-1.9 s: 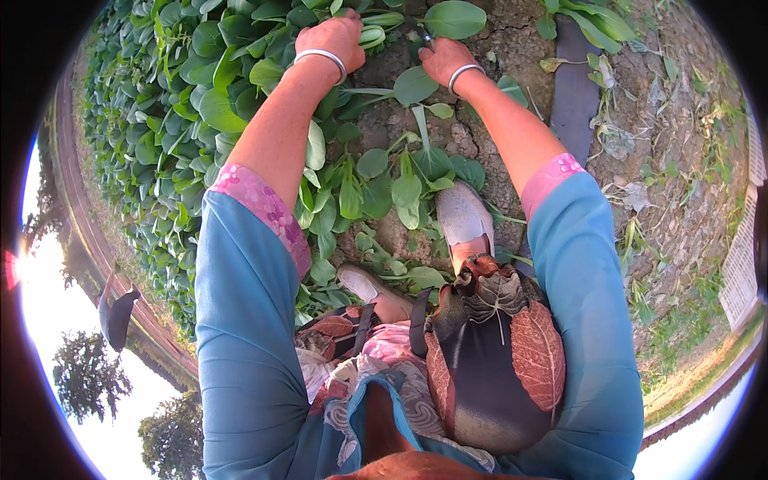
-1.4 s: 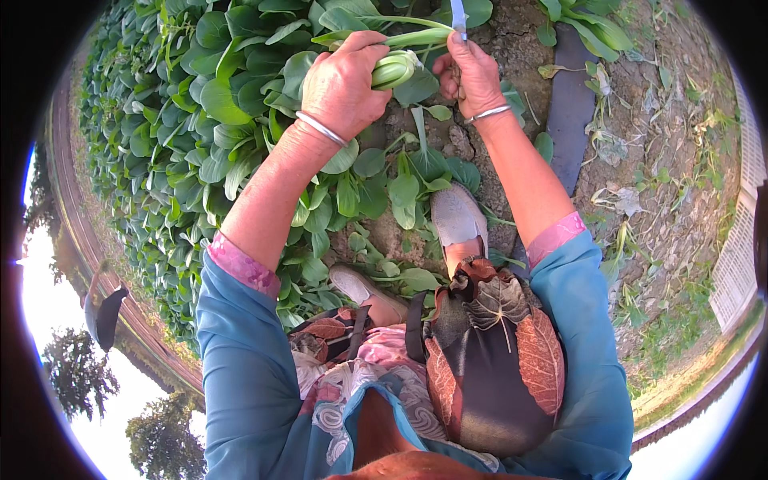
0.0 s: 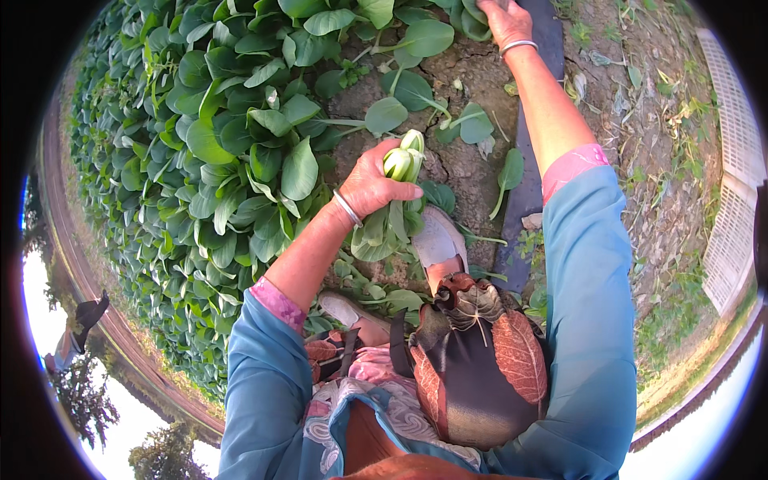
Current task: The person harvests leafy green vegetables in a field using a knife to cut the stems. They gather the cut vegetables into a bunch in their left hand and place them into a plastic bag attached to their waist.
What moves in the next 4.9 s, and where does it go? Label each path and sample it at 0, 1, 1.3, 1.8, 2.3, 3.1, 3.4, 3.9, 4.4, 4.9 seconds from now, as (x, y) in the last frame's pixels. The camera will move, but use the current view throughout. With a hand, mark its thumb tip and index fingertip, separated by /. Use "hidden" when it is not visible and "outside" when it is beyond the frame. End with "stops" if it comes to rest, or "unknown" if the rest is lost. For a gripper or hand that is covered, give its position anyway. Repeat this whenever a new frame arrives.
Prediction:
small knife: hidden (529, 45) (523, 49) (518, 38) (545, 60) (500, 19) (94, 191) (157, 309) (173, 332) (184, 354)
bunch of bok choy: (396, 180) (387, 172) (388, 175) (386, 177) (348, 224) (253, 373) (221, 448) (308, 433) (328, 346) hidden
single bok choy plant: (470, 14) (470, 14) (470, 14) (470, 14) (470, 14) (396, 68) (181, 291) (248, 322) (249, 383) (253, 421)
left hand: (420, 193)/(415, 155) (407, 184)/(403, 140) (407, 187)/(403, 143) (406, 192)/(399, 155) (368, 235)/(361, 194) (266, 377)/(223, 335) (216, 454)/(198, 441) (319, 430)/(307, 429) (356, 339)/(326, 349) (280, 362)/(270, 360)
right hand: (465, 14)/(476, 4) (508, 59)/(515, 74) (512, 55)/(519, 68) (508, 49)/(512, 61) (522, 65)/(521, 77) (457, 40)/(475, 29) (164, 232)/(143, 196) (207, 309)/(188, 294) (225, 350)/(206, 330) (240, 371)/(224, 359)

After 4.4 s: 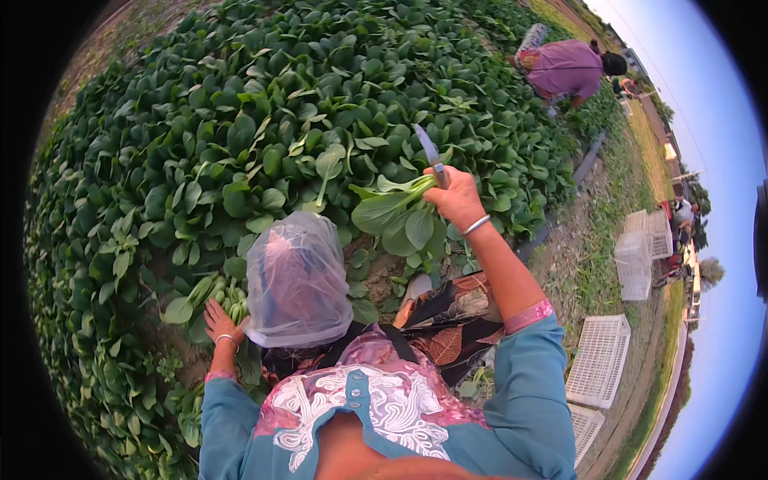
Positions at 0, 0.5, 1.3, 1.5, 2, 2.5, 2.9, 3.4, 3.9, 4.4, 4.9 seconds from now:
small knife: (431, 154) (464, 176) (461, 179) (462, 175) (450, 168) (470, 168) (453, 181) (447, 178) (480, 165) (468, 159) (453, 167)
single bok choy plant: (397, 211) (439, 219) (414, 229) (415, 234) (414, 210) (424, 201) (406, 184) (408, 187) (424, 187) (428, 186) (437, 216)
left hand: (247, 321)/(209, 298) (205, 245)/(195, 232) (432, 218)/(444, 199) (430, 232)/(450, 212) (424, 206)/(417, 188) (434, 198)/(437, 188) (422, 176)/(419, 165) (422, 175)/(415, 169) (435, 182)/(435, 166) (438, 197)/(441, 180) (451, 217)/(455, 200)
right hand: (426, 193)/(426, 178) (461, 210)/(464, 201) (442, 212)/(444, 193) (442, 210)/(443, 194) (435, 195)/(448, 194) (462, 195)/(467, 190) (457, 209)/(465, 203) (454, 204)/(464, 201) (472, 185)/(481, 186) (454, 193)/(456, 186) (445, 206)/(446, 190)

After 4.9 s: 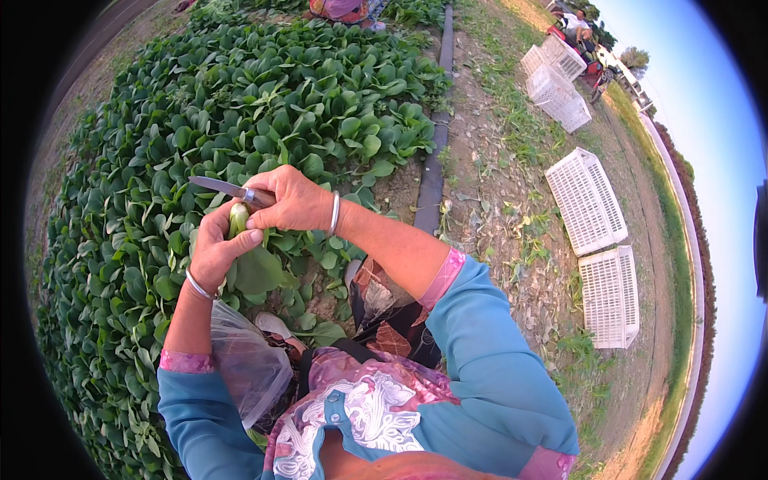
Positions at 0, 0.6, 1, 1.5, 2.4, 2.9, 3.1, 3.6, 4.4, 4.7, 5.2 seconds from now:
small knife: (228, 188) (274, 160) (299, 179) (307, 171) (296, 188) (299, 189) (296, 191) (266, 210) (346, 199) (340, 208) (327, 205)
single bok choy plant: (247, 244) (192, 225) (200, 354) (218, 417) (225, 414) (223, 413) (221, 413) (220, 409) hidden hidden hidden
left hand: (261, 232)/(263, 207) (165, 196)/(181, 180) (90, 281)/(96, 281) (228, 413)/(210, 413) (248, 409)/(221, 418) (251, 408)/(221, 413) (250, 406)/(219, 412) (246, 405)/(218, 411) (211, 430)/(196, 424) (154, 347)/(145, 339) (330, 208)/(334, 187)
right hand: (250, 227)/(242, 212) (287, 195)/(290, 191) (315, 200)/(311, 186) (322, 193)/(322, 179) (316, 210)/(323, 199) (319, 209)/(326, 198) (316, 213)/(322, 199) (295, 228)/(293, 213) (363, 210)/(369, 204) (336, 218)/(343, 219) (310, 222)/(312, 214)

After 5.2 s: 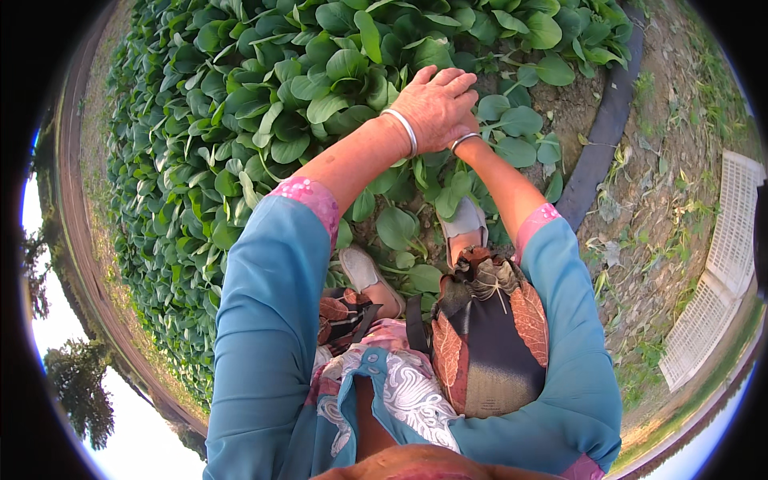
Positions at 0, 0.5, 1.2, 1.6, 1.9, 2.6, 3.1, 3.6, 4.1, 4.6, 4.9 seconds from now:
small knife: (458, 100) (437, 93) (420, 92) (422, 96) (418, 95) (436, 91) (546, 49) (521, 44) (428, 76) stops
bunch of bok choy: hidden (351, 58) (351, 58) (347, 62) (348, 63) (370, 73) (497, 133) (461, 94) (386, 75) (383, 79) (385, 81)
left hand: (460, 129)/(472, 96) (378, 101)/(384, 84) (373, 101)/(382, 85) (373, 101)/(382, 86) (375, 103)/(381, 87) (373, 90)/(374, 79) (380, 103)/(401, 99) (487, 106)/(477, 90) (384, 88)/(383, 67) (382, 92)/(382, 68) (381, 95)/(380, 71)
right hand: (430, 118)/(433, 105) (434, 110)/(448, 114) (419, 105)/(429, 108) (422, 104)/(429, 108) (421, 105)/(426, 107) (427, 110)/(440, 112) (529, 68)/(516, 71) (508, 59)/(501, 64) (427, 91)/(440, 97) (427, 84)/(434, 86) (420, 84)/(430, 87)

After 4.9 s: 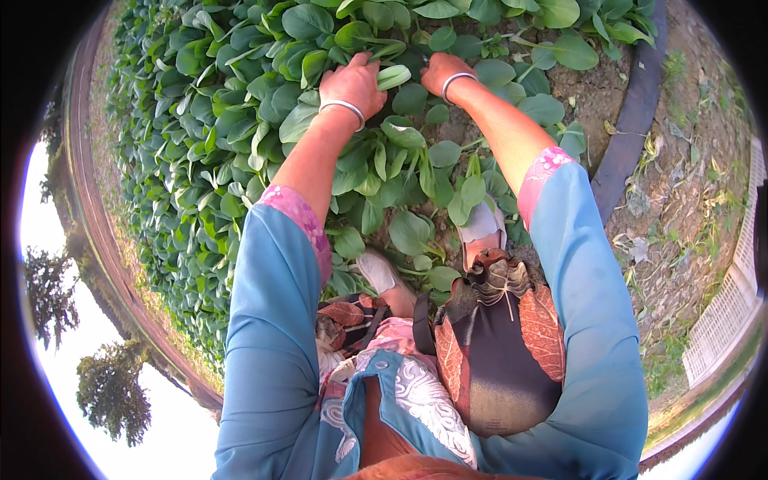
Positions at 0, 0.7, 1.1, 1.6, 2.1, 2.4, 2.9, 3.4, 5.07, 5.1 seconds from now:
small knife: (426, 61) (455, 60) (484, 60) (446, 151) (440, 143) (442, 137) (504, 87) (506, 165) (500, 168) (507, 148)
bunch of bok choy: (377, 80) (368, 86) (440, 128) (403, 189) (405, 183) (405, 186) (404, 153) (469, 204) (456, 207) (456, 206)
left hand: (379, 92)/(374, 65) (402, 106)/(379, 55) (468, 147)/(454, 108) (403, 199)/(408, 170) (408, 195)/(402, 168) (420, 200)/(406, 163) (446, 161)/(424, 113) (469, 216)/(475, 188) (459, 215)/(464, 185) (458, 215)/(464, 185)
right hand: (422, 73)/(435, 74) (457, 17)/(463, 31) (458, 79)/(480, 88) (452, 165)/(470, 161) (446, 159)/(459, 153) (449, 155)/(465, 150) (471, 103)/(470, 106) (513, 181)/(525, 176) (516, 172)/(523, 171) (517, 168)/(525, 168)

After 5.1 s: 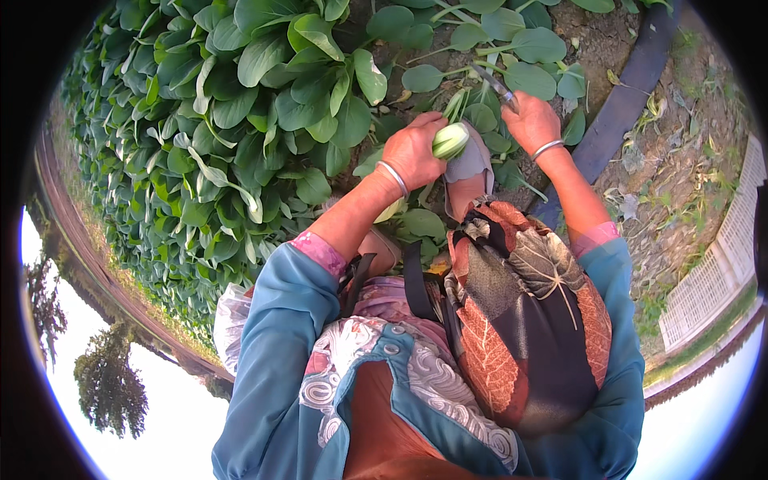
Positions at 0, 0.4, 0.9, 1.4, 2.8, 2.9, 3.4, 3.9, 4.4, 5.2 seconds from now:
small knife: (496, 86) (476, 58) (401, 71) (376, 75) outside outside (380, 46) (366, 18) outside outside
bunch of bok choy: (439, 145) (422, 145) (363, 85) (326, 102) (397, 78) (399, 58) (299, 57) (283, 52) (320, 57) (303, 14)
left hand: (440, 156)/(447, 122) (437, 161)/(430, 119) (347, 97)/(354, 76) (318, 117)/(320, 97) (430, 96)/(422, 41) (399, 82)/(403, 35) (274, 67)/(288, 49) (265, 61)/(270, 52) (292, 70)/(309, 48) (283, 23)/(290, 13)
right hand: (507, 108)/(515, 110) (462, 92)/(471, 97) (404, 91)/(417, 90) (378, 92)/(395, 91) (425, 26)/(424, 35) (434, 23)/(431, 36) (378, 57)/(393, 57) (357, 31)/(373, 42) (402, 3)/(411, 24) (350, 10)/(369, 19)

